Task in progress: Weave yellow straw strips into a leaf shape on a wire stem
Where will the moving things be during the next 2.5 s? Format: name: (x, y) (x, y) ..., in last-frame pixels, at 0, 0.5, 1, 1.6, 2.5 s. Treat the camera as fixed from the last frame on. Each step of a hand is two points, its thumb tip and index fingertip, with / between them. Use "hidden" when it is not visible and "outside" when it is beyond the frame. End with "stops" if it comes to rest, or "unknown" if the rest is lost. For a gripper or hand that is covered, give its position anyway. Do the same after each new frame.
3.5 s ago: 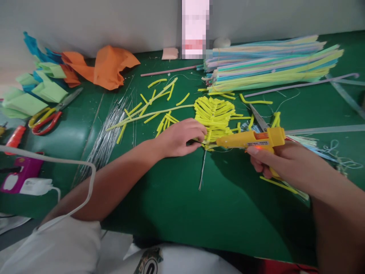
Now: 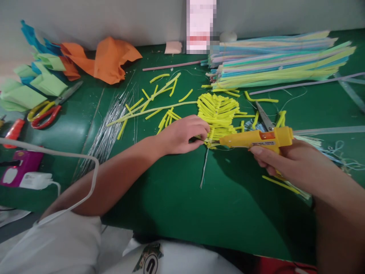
yellow hot glue gun: (265, 141) (273, 140) (276, 146) outside (333, 123)
left hand: (201, 140)/(201, 143) (201, 139)/(202, 143) (201, 140)/(201, 143) (200, 140)/(202, 142) (191, 136)/(196, 136)
right hand: (248, 147)/(260, 167) (252, 148)/(253, 156) (261, 156)/(258, 163) (349, 122)/(333, 134) (227, 142)/(222, 139)

